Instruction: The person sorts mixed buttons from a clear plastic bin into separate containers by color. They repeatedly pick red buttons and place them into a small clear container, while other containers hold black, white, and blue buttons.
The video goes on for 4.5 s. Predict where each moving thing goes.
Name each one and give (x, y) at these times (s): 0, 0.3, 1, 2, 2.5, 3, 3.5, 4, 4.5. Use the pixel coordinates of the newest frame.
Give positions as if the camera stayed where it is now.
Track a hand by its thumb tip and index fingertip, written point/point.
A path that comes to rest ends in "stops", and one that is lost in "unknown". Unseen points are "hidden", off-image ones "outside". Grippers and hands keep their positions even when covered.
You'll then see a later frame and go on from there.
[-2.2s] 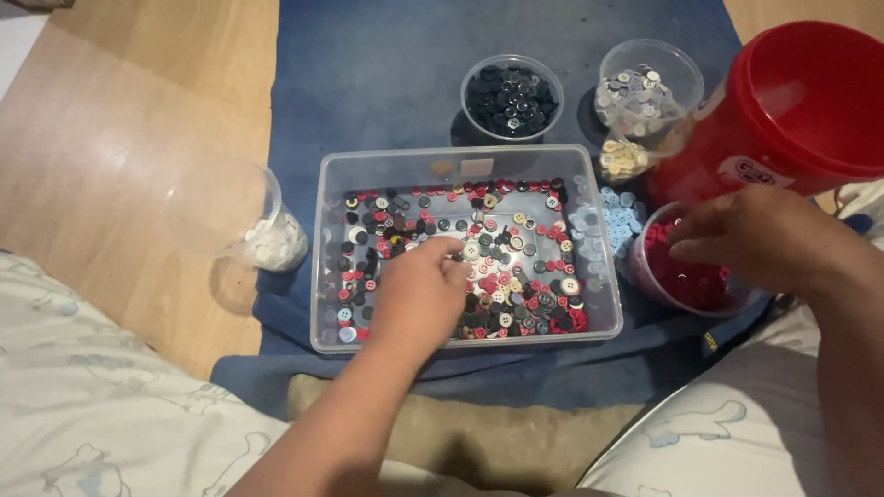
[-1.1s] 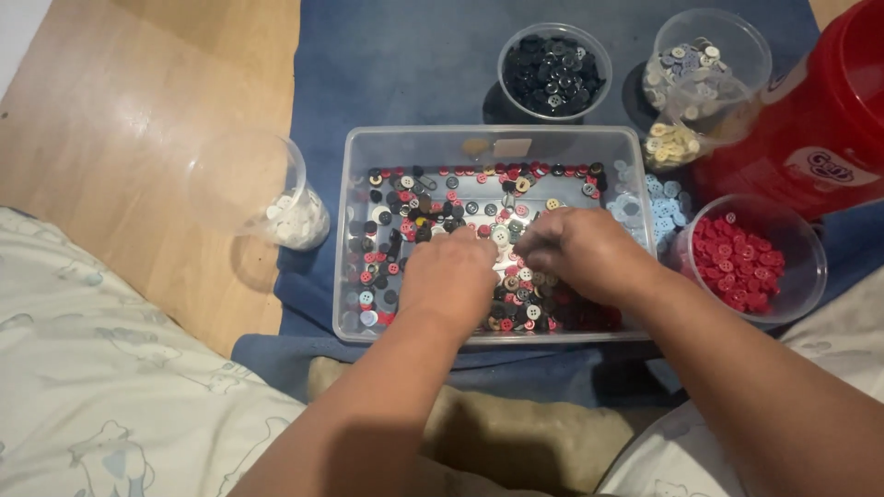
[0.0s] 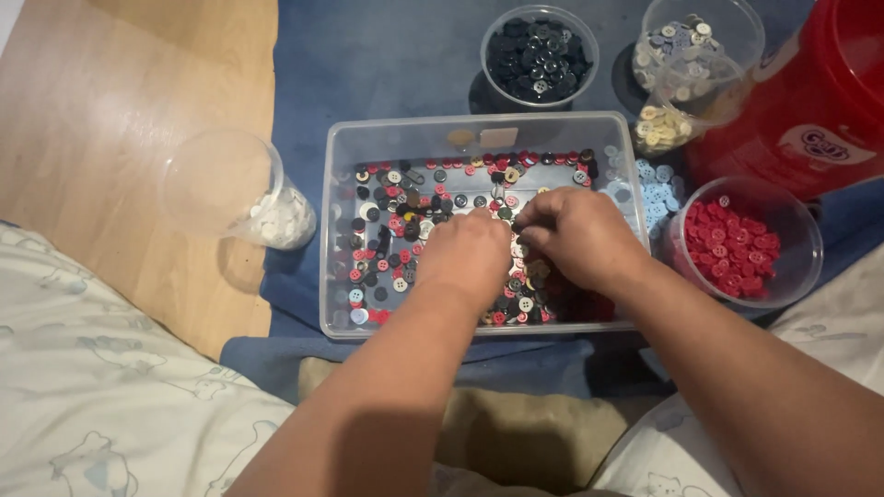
left hand: (492, 248)/(492, 253) (484, 238)/(486, 243) (578, 213)/(580, 206) (496, 210)/(513, 190) (415, 226)/(418, 197) (452, 224)/(451, 204) (452, 216)/(444, 212) (425, 208)/(426, 206) (432, 223)/(414, 214)
right hand: (528, 232)/(522, 225) (515, 245)/(513, 235) (590, 181)/(583, 190) (665, 207)/(633, 187) (562, 257)/(541, 254) (552, 267)/(542, 266) stops

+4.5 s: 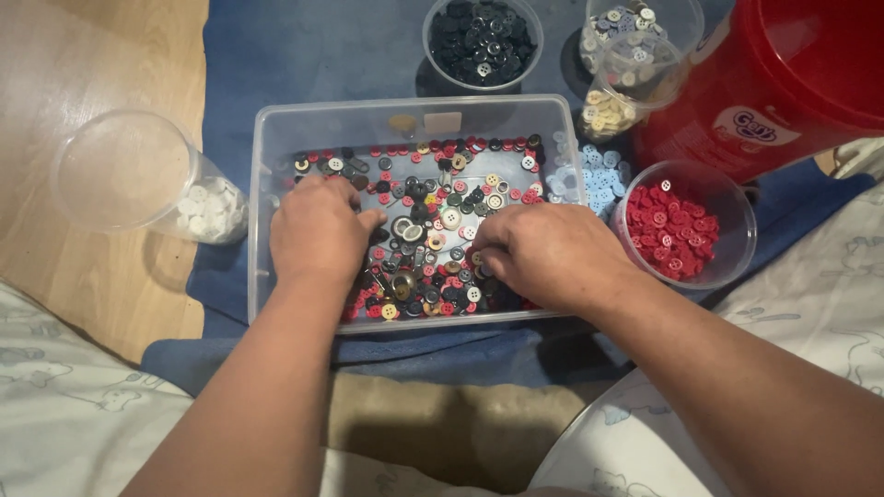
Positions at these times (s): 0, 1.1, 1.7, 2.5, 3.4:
left hand: (373, 215)/(355, 206) (357, 261)/(353, 263) (357, 273)/(360, 263) (361, 254)/(355, 257) (325, 306)/(328, 289)
right hand: (490, 251)/(483, 250) (459, 229)/(459, 228) (426, 288)/(392, 265) (409, 266)/(427, 268) (433, 252)/(437, 250)

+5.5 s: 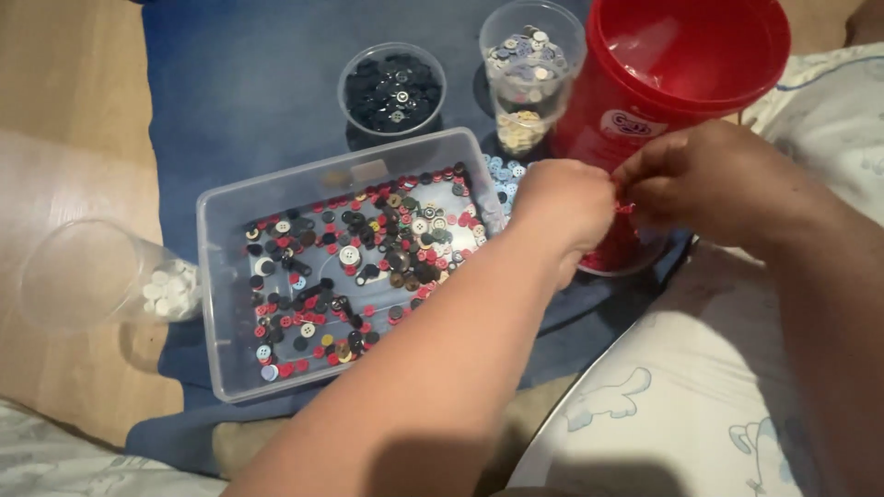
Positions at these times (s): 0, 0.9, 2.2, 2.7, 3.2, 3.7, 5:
left hand: (572, 243)/(584, 239) (349, 320)/(348, 315) (340, 303)/(354, 299) (302, 303)/(313, 291) (308, 315)/(311, 307) (295, 308)/(300, 310) (395, 297)/(404, 296)
right hand: (635, 200)/(615, 201) (444, 278)/(434, 276) (409, 274)/(407, 269) (403, 292)/(407, 287) (410, 277)/(409, 273) (424, 292)/(424, 288) (432, 294)/(433, 296)

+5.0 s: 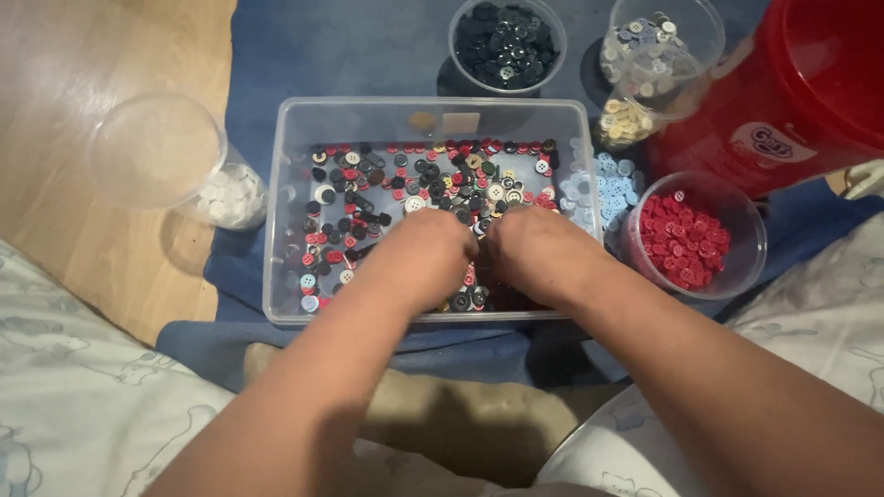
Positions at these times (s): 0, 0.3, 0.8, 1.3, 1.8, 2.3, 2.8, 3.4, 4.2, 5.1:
left hand: (454, 263)/(461, 264) (455, 255)/(459, 260) (460, 266)/(451, 277) (469, 275)/(470, 271) (475, 267)/(467, 268) (398, 218)/(409, 209) (390, 225)/(393, 220) (394, 214)/(402, 206) (397, 227)/(403, 235) (681, 235)/(667, 227)
right hand: (495, 269)/(493, 272) (501, 225)/(503, 235) (505, 258)/(511, 261) (505, 217)/(510, 235) (515, 260)/(511, 273) (496, 255)/(502, 260) (498, 228)/(492, 226) (473, 278)/(464, 277) (447, 270)/(448, 268) (728, 227)/(720, 236)

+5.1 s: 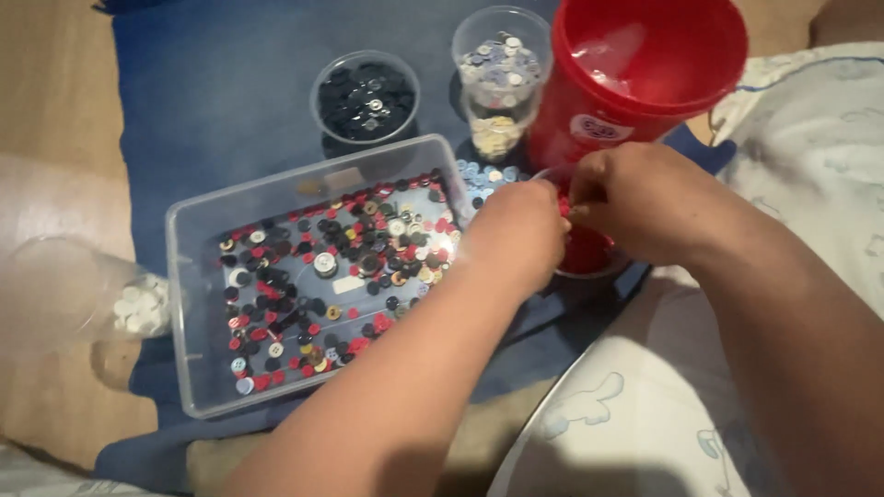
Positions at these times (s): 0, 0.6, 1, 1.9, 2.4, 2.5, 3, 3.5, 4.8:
left hand: (557, 227)/(546, 222) (541, 216)/(558, 217) (397, 291)/(387, 312) (273, 274)/(289, 260) (298, 284)/(309, 279) (310, 302)/(316, 296) (306, 291)/(305, 291) (322, 303)/(325, 299) (340, 285)/(340, 291)
right hand: (577, 215)/(577, 223) (595, 198)/(568, 218) (423, 298)/(424, 294) (397, 252)/(379, 244) (395, 291)/(372, 284) (400, 290)/(381, 281) (407, 267)/(406, 270) (391, 270)/(389, 272) (368, 289)/(371, 299)

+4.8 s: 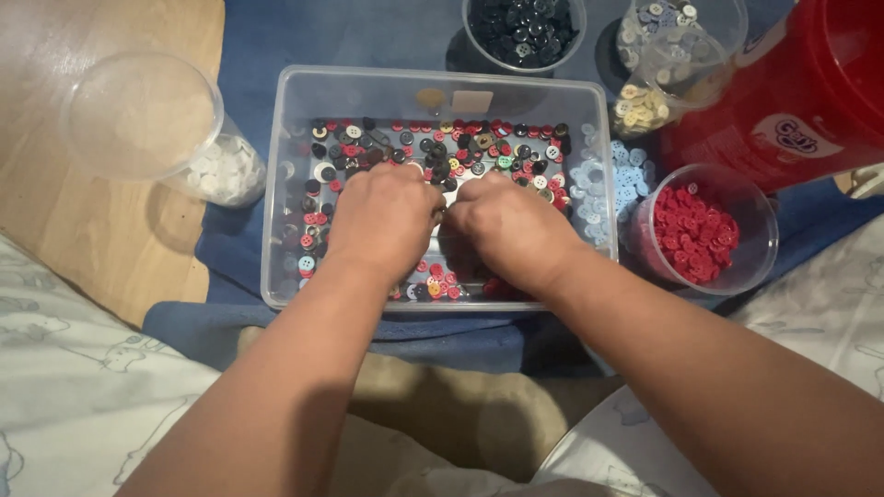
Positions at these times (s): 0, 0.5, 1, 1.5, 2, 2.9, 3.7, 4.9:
left hand: (430, 210)/(425, 217) (409, 197)/(423, 191) (433, 224)/(433, 227) (427, 206)/(427, 205) (422, 218)/(420, 214) (448, 230)/(443, 226) (445, 192)/(453, 195) (672, 205)/(691, 205)
right hand: (464, 224)/(461, 236) (505, 194)/(493, 193) (474, 225)/(467, 226) (491, 193)/(489, 193) (481, 201)/(490, 210) (485, 193)/(480, 191) (502, 165)/(497, 168) (764, 197)/(732, 200)

